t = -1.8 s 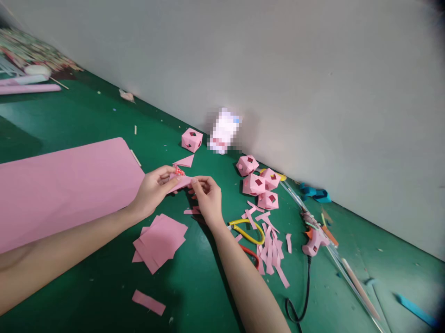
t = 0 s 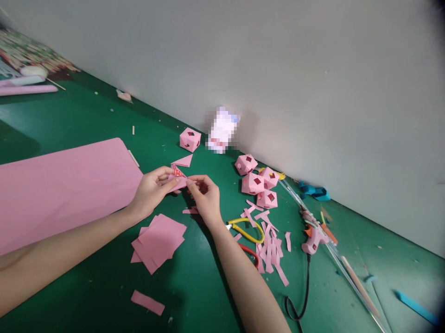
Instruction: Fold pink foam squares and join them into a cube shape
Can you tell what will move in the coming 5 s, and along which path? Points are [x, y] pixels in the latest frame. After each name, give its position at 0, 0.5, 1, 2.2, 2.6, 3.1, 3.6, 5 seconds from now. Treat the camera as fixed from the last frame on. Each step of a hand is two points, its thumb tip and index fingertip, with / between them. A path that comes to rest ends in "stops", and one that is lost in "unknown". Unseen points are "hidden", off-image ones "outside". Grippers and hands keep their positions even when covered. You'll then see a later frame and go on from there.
right hand: [189, 180]/[187, 180] [190, 180]/[189, 178] [188, 179]/[188, 179] [187, 180]/[188, 183] [187, 180]/[188, 183] [188, 179]/[188, 180] [188, 180]/[186, 182] [188, 180]/[190, 191]

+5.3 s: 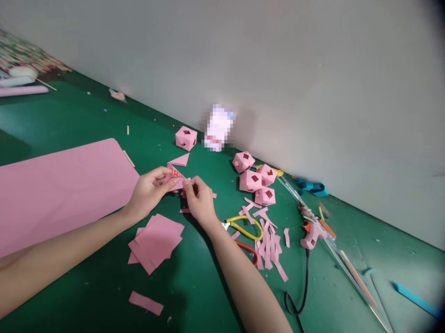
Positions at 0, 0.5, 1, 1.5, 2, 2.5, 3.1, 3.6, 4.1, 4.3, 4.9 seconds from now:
right hand: [185, 179]/[186, 192] [187, 177]/[185, 191] [188, 177]/[186, 191] [190, 175]/[187, 189] [188, 177]/[188, 190] [187, 179]/[188, 189] [187, 179]/[187, 189] [186, 180]/[187, 188] [186, 179]/[186, 188] [184, 181]/[184, 189] [186, 183]/[184, 181]

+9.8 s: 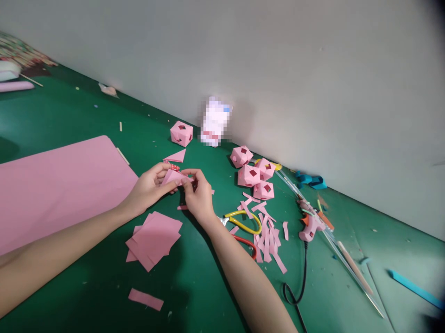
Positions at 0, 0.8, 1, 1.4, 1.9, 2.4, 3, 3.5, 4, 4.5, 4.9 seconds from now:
left hand: [182, 181]/[177, 171] [183, 182]/[177, 168] [182, 181]/[176, 169] [183, 182]/[175, 168] [183, 182]/[176, 170] [184, 183]/[181, 176] [183, 183]/[182, 177] [183, 184]/[182, 178] [182, 183]/[182, 177] [182, 184]/[181, 179] [182, 181]/[178, 173]

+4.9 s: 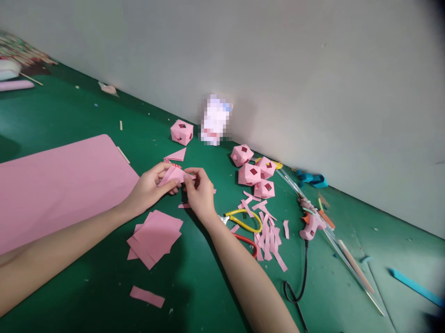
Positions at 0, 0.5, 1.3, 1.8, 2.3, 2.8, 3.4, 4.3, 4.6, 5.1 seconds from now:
right hand: [187, 175]/[185, 172] [185, 177]/[186, 169] [186, 176]/[188, 167] [187, 178]/[184, 165] [182, 178]/[179, 161] [181, 178]/[180, 166] stops

